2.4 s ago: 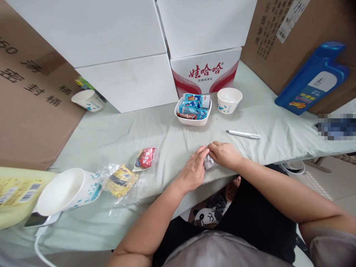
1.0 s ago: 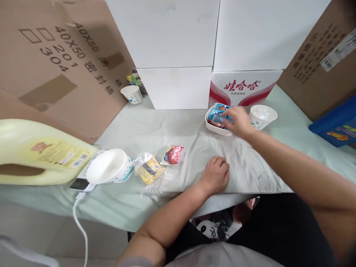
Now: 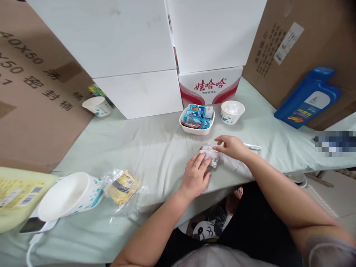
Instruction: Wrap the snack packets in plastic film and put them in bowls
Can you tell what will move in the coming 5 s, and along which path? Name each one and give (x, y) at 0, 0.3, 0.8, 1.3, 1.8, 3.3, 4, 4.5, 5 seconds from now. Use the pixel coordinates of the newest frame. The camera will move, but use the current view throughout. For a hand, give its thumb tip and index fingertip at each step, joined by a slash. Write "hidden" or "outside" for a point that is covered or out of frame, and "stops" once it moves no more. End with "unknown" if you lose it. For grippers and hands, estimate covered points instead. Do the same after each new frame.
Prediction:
red and white snack packet: (209, 155) (211, 155) (210, 155) (207, 159) (199, 156) (199, 159) (214, 106) (206, 114) (206, 114)
white pen-style cutter: (252, 147) (239, 144) (238, 148) (246, 147) stops
clear plastic film: (210, 154) (211, 154) (210, 153) (204, 159) (184, 157) (197, 171) (201, 173) (202, 173) (197, 168)
left hand: (207, 172)/(211, 160) (207, 173)/(211, 160) (204, 171)/(207, 162) (202, 168)/(195, 152) (178, 151)/(173, 153) (193, 172)/(191, 148) (198, 179)/(193, 155) (198, 178)/(194, 156) (189, 171)/(184, 166)
right hand: (215, 147)/(215, 143) (238, 145)/(236, 144) (236, 148)/(231, 148) (211, 157)/(206, 156) (224, 145)/(217, 149) (206, 167)/(200, 152) (216, 112)/(213, 112) (211, 146)/(208, 142) (214, 169)/(211, 156)

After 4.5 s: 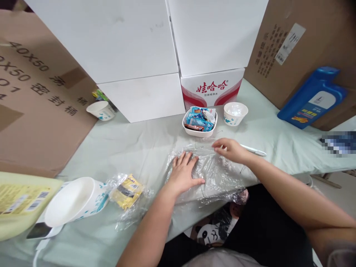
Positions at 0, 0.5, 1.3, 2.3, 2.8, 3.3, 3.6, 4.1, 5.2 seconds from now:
clear plastic film: (207, 175) (203, 171) (211, 175) (208, 177) (208, 178) (208, 178) (208, 177) (206, 171) (208, 167)
left hand: (203, 180)/(199, 158) (194, 174)/(189, 169) (187, 198)/(190, 199) (179, 165)/(180, 167) (177, 167)/(180, 166) (180, 166)/(178, 172) (180, 166)/(179, 165) (174, 156)/(173, 153) (181, 179)/(182, 181)
right hand: (215, 148)/(212, 144) (220, 172)/(216, 159) (242, 182)/(237, 185) (233, 155)/(235, 159) (235, 157)/(237, 160) (236, 155)/(240, 159) (235, 156)/(233, 151) (233, 145)/(231, 143) (241, 170)/(239, 172)

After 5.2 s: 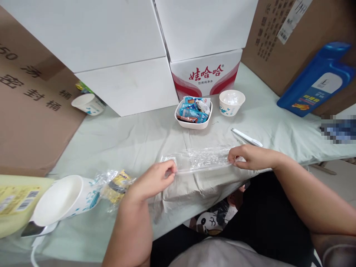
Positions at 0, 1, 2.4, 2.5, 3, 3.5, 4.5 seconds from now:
clear plastic film: (201, 160) (201, 159) (197, 158) (195, 156) (193, 161) (198, 162) (194, 162)
left hand: (173, 174)/(175, 176) (196, 167)/(194, 153) (204, 168)/(197, 165) (201, 166)/(194, 162) (201, 173)/(202, 169) (191, 161)/(194, 154) (189, 164)/(191, 144)
right hand: (236, 163)/(233, 165) (209, 176)/(203, 154) (203, 159)/(202, 156) (198, 156)/(197, 151) (194, 154)/(192, 147) (208, 167)/(202, 154) (193, 155)/(192, 152)

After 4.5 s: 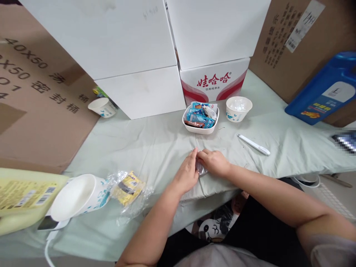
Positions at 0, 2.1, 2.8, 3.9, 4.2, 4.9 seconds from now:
yellow snack packet: (127, 189) (127, 189) (157, 159) (202, 160) (206, 155) (208, 157)
white pen-style cutter: (254, 145) (254, 145) (254, 145) (254, 145) (254, 145) (237, 144)
clear plastic film: (129, 195) (129, 195) (160, 164) (202, 161) (204, 155) (209, 155)
right hand: (199, 159)/(198, 156) (163, 178)/(138, 159) (163, 167)/(163, 171) (211, 162)/(199, 156) (236, 138)/(236, 132) (238, 145)/(231, 144)

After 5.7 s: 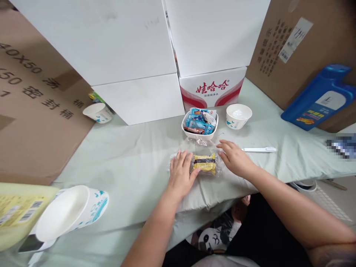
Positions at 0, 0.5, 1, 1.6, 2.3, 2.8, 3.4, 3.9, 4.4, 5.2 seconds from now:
yellow snack packet: (204, 163) (204, 164) (216, 145) (190, 113) (198, 116) stops
clear plastic film: (200, 159) (193, 166) (198, 168) (189, 161) (195, 166) (199, 166) (205, 173) (208, 172) (211, 171) (210, 161)
left hand: (198, 168)/(195, 156) (198, 192)/(201, 192) (197, 179)/(194, 170) (198, 179)/(196, 167) (207, 185)/(205, 172) (183, 164)/(180, 155) (187, 190)/(185, 188) (186, 172)/(181, 169) (193, 168)/(189, 162) (182, 152)/(178, 149)
right hand: (219, 152)/(215, 149) (211, 164)/(207, 158) (214, 149)/(212, 140) (193, 117)/(194, 112) (213, 165)/(214, 155) (222, 199)/(208, 173) (235, 194)/(238, 196) (226, 157)/(224, 159) (224, 160)/(223, 150) (233, 148)/(236, 144)

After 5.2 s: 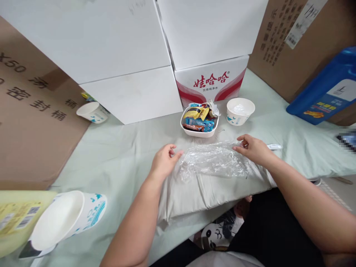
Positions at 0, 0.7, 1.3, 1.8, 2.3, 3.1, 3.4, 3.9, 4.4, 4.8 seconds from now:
clear plastic film: (210, 161) (212, 163) (198, 165) (200, 165) (200, 166) (199, 165) (204, 165) (210, 165) (212, 163) (209, 165)
left hand: (180, 152)/(176, 149) (190, 160)/(191, 154) (175, 155)/(170, 151) (185, 159)/(183, 153) (176, 159)/(176, 159) (163, 160)/(169, 162) (194, 174)/(196, 164) (193, 169)/(187, 164) (183, 160)/(185, 160) (183, 159)/(184, 161)
right hand: (234, 147)/(237, 142) (228, 150)/(228, 138) (210, 167)/(207, 155) (211, 167)/(207, 155) (210, 167)/(207, 155) (210, 167)/(206, 156) (210, 168)/(206, 156) (229, 147)/(225, 142) (240, 145)/(240, 147) (228, 153)/(224, 146)

